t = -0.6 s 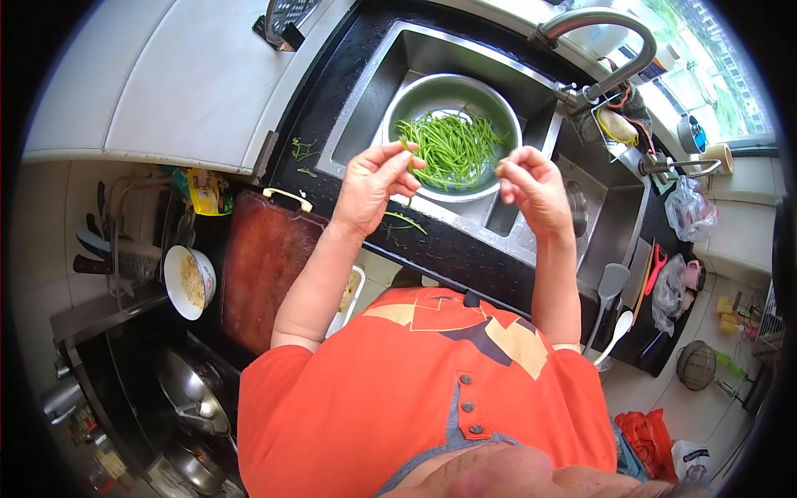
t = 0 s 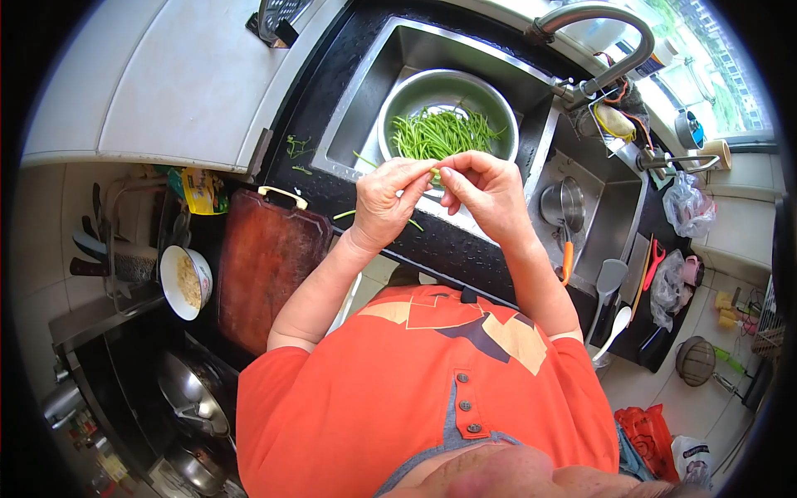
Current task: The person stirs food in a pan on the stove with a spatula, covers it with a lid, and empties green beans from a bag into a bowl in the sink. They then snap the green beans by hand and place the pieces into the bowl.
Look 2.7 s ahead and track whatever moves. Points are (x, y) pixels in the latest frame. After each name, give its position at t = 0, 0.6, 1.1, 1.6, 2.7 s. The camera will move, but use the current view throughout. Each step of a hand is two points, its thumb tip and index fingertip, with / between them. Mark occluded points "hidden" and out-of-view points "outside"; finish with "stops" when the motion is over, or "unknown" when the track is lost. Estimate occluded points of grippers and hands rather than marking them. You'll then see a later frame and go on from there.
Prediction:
long green bean: (401, 173) (385, 154) (395, 132) hidden hidden
thin green bean string: hidden (500, 166) (544, 191) (464, 196) (385, 239)
left hand: (426, 176)/(433, 164) (334, 132)/(349, 120) (382, 124)/(389, 123) (355, 159)/(356, 161) (374, 229)/(376, 224)
right hand: (445, 173)/(438, 170) (514, 164)/(510, 165) (556, 182)/(550, 183) (464, 187)/(461, 190) (398, 230)/(387, 210)

